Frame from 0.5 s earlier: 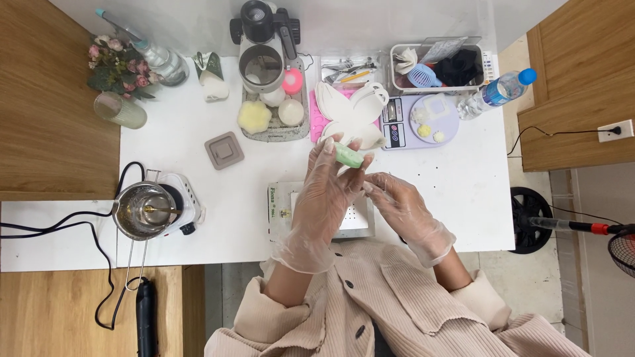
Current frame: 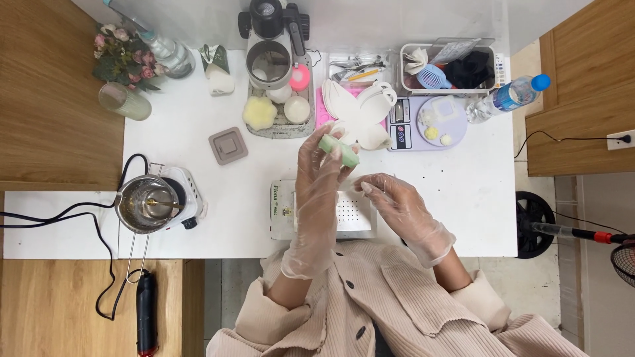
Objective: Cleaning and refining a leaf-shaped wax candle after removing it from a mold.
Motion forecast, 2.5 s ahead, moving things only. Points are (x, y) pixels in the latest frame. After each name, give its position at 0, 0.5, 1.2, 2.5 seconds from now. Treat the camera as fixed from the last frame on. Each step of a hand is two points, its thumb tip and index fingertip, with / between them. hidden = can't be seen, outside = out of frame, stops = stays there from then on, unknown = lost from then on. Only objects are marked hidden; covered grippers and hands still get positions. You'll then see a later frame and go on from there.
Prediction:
green leaf-shaped wax candle: (339, 151) (345, 156) (347, 160) (326, 171)
left hand: (332, 154)/(327, 128) (367, 174)/(324, 132) (369, 179)/(329, 134) (294, 159)/(334, 135)
right hand: (365, 190)/(358, 185) (366, 192)/(363, 182) (367, 193)/(362, 175) (344, 209)/(350, 200)

